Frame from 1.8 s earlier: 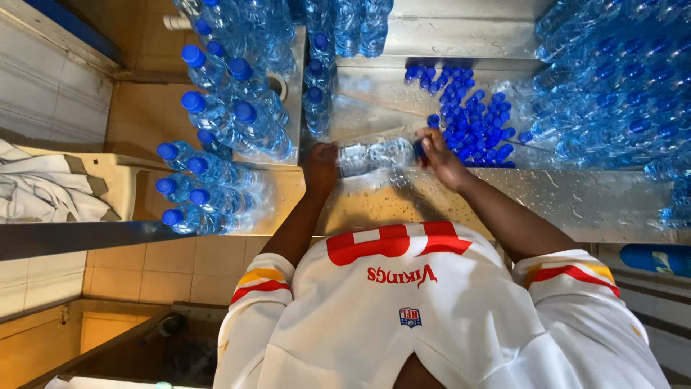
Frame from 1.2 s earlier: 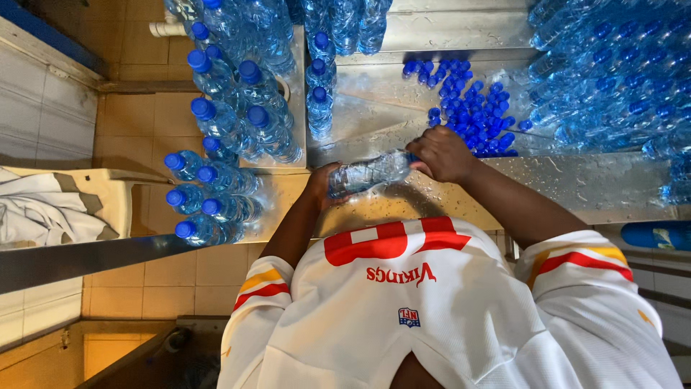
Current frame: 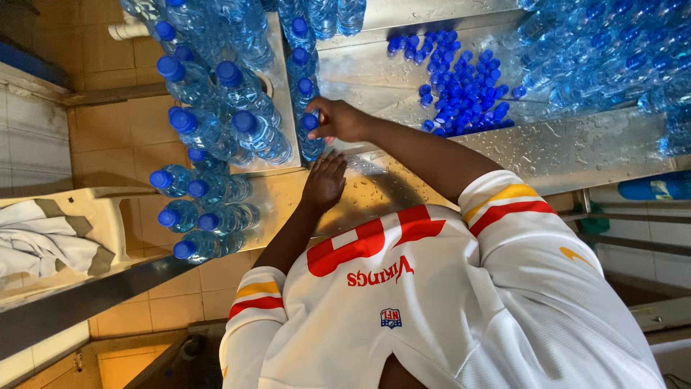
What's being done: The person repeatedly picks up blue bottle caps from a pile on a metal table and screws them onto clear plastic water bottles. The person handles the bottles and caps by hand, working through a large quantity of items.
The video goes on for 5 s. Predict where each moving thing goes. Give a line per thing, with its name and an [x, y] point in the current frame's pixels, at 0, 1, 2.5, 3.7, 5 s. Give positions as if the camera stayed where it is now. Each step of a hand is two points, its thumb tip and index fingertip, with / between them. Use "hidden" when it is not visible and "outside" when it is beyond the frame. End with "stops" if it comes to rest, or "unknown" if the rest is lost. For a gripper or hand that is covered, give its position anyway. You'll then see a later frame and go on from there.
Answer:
clear water bottle with blue cap: hidden hidden [377, 163] [307, 182] [341, 78]
left hand: [352, 180]/[353, 160] [389, 157]/[390, 142] [342, 166]/[345, 172] [272, 191]/[283, 197] [371, 208]/[353, 151]
right hand: [298, 138]/[299, 108] [667, 93]/[682, 80] [427, 122]/[406, 126] [341, 159]/[341, 148] [332, 67]/[339, 45]

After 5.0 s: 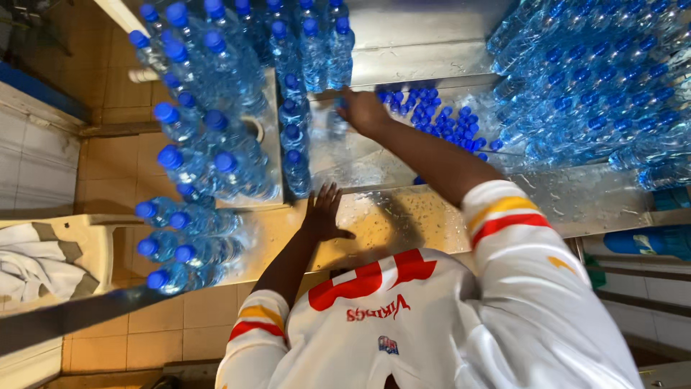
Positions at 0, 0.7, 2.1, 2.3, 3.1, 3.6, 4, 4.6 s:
clear water bottle with blue cap: [338, 119] [318, 98] stops
clear water bottle with blue cap: hidden hidden [531, 118] [458, 152] [385, 182] [379, 175] [339, 143] [316, 125]
left hand: [361, 242]/[347, 186] [356, 248]/[344, 191] [359, 227]/[343, 171] [383, 155]/[382, 156] [359, 180]/[357, 183] [353, 181]/[354, 177] [370, 225]/[345, 177] [363, 240]/[344, 186]
right hand: [330, 110]/[337, 91] [354, 112]/[352, 99] [535, 123]/[538, 115] [502, 145]/[499, 136] [426, 163]/[426, 165] [417, 138]/[414, 163] [337, 134]/[346, 115] [361, 111]/[364, 100]

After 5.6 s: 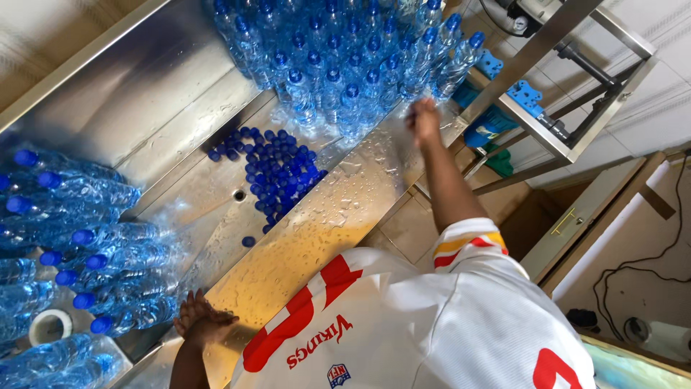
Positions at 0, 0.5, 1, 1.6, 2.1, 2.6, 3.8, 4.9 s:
clear water bottle with blue cap: [458, 67] [458, 65] [357, 159] [214, 270] [202, 296] [204, 291] hidden hidden
left hand: [251, 318]/[197, 277] [247, 320]/[194, 280] [211, 250]/[231, 246] [167, 296]/[183, 293] [169, 314]/[179, 314] [211, 318]/[178, 308] [253, 337]/[206, 293] [246, 283]/[219, 278]
right hand: [416, 103]/[411, 106] [467, 24]/[477, 20] [367, 144]/[373, 144] [234, 237]/[224, 221] [202, 263]/[203, 261] [208, 245]/[223, 256] [219, 224]/[214, 222] [381, 110]/[388, 102]

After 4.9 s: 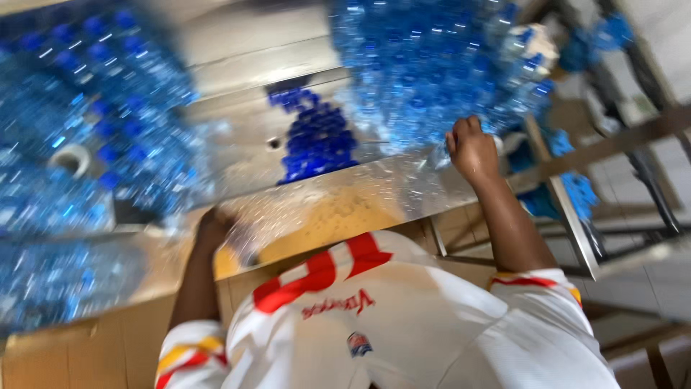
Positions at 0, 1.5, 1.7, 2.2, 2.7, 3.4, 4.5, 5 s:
clear water bottle with blue cap: [441, 158] [236, 200] [215, 169] [177, 171] [176, 174] stops
clear water bottle with blue cap: hidden hidden hidden hidden hidden [534, 106] [240, 202] [175, 232]
left hand: [247, 214]/[228, 197] [214, 225]/[195, 204] [212, 238]/[176, 200] [216, 258]/[179, 217] [208, 256]/[168, 215] [250, 226]/[226, 198] [223, 226]/[199, 205] [137, 250]/[144, 247]
right hand: [448, 136]/[458, 132] [248, 171]/[264, 181] [216, 141]/[220, 141] [150, 178]/[154, 153] [280, 173]/[279, 159] [547, 64]/[562, 60] [263, 164]/[262, 164] [188, 176]/[192, 180]

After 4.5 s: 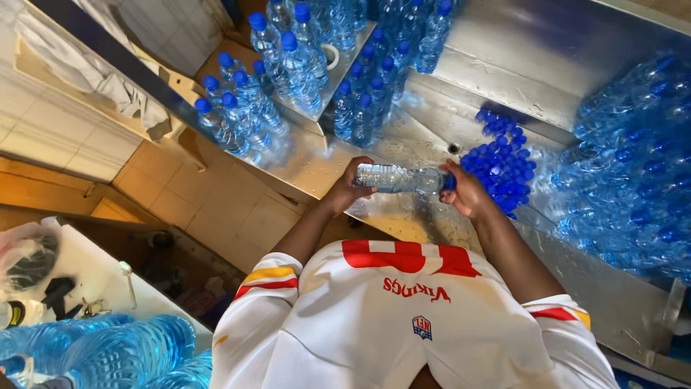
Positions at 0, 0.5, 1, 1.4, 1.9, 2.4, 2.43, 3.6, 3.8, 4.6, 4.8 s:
clear water bottle with blue cap: [403, 179] [339, 164] [318, 153] [289, 137] [294, 126] [278, 123] stops
left hand: [379, 187]/[372, 159] [309, 157]/[312, 158] [296, 153]/[295, 146] [304, 157]/[286, 139] [308, 144]/[281, 133] [307, 146]/[298, 151] [313, 150]/[305, 153] [380, 218]/[360, 161] [380, 217]/[362, 160] [374, 220]/[363, 160] [381, 217]/[366, 158]
right hand: [442, 165]/[436, 164] [383, 133]/[380, 137] [360, 149]/[367, 167] [295, 133]/[308, 126] [316, 186]/[310, 165] [454, 209]/[474, 183] [464, 210]/[487, 185] [589, 265]/[625, 275] [509, 217]/[522, 215] [626, 208]/[647, 210] [622, 213]/[643, 209]

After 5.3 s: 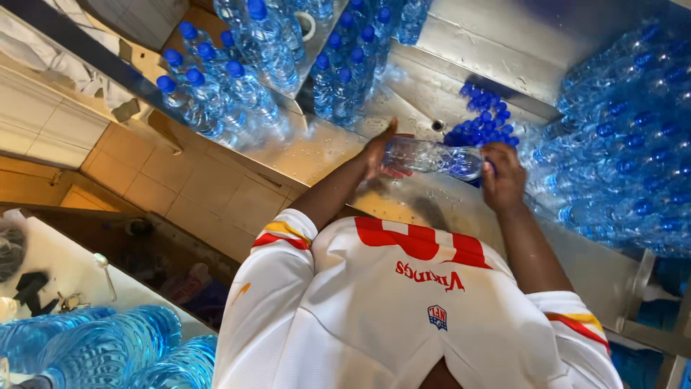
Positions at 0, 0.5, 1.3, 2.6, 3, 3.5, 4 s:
clear water bottle with blue cap: [434, 158] [357, 157] [321, 147] [281, 108] stops
left hand: [397, 112]/[406, 129] [331, 134]/[335, 148] [307, 157]/[297, 134] [310, 144]/[281, 130] [336, 155]/[322, 141] [339, 164]/[328, 149] [350, 167]/[342, 156]
right hand: [491, 157]/[483, 148] [391, 147]/[399, 134] [357, 135]/[365, 157] [435, 146]/[444, 141] [497, 165]/[501, 163] [507, 178]/[506, 170] [543, 141]/[539, 141]

